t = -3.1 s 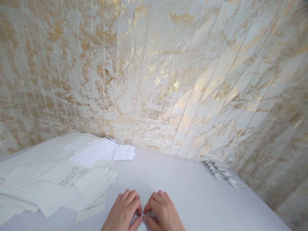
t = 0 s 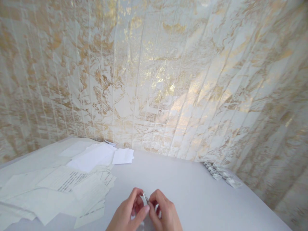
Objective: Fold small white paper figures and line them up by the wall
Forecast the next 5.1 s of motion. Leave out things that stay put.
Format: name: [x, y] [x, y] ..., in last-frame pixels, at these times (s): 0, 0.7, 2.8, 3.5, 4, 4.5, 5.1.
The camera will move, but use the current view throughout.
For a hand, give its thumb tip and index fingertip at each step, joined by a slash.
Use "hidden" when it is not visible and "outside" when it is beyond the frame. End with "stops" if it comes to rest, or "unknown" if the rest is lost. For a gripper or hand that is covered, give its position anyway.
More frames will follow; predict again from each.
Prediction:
small folded white paper: [145, 201] [148, 212] [145, 207] [142, 204] [142, 209] [144, 212] [144, 207]
left hand: [145, 203]/[144, 200] [143, 212]/[142, 202] [143, 209]/[139, 216] [141, 204]/[140, 201] [141, 206]/[144, 206] [145, 208]/[146, 209] [146, 206]/[136, 218]
right hand: [149, 203]/[149, 209] [150, 209]/[142, 210] [147, 207]/[144, 213] [149, 211]/[144, 208] [144, 213]/[143, 213] [147, 202]/[145, 214] [148, 204]/[148, 216]

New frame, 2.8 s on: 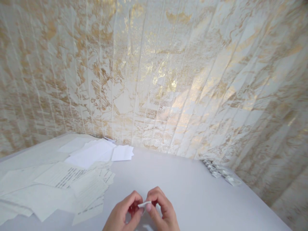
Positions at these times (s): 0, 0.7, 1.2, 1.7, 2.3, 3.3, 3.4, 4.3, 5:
small folded white paper: [144, 205] [141, 202] [142, 207] [144, 209] [144, 204] [143, 203] [142, 209] [143, 217] [142, 215]
left hand: [143, 207]/[139, 213] [141, 202]/[140, 198] [141, 204]/[143, 203] [145, 206]/[145, 206] [146, 204]/[136, 216] [139, 201]/[142, 203] [136, 209]/[142, 206] [136, 211]/[138, 214] [133, 213]/[141, 206]
right hand: [147, 205]/[144, 211] [149, 209]/[143, 206] [143, 211]/[142, 211] [147, 200]/[145, 212] [147, 202]/[148, 214] [145, 203]/[142, 204] [147, 205]/[142, 208] [149, 210]/[147, 211] [150, 212]/[147, 206]

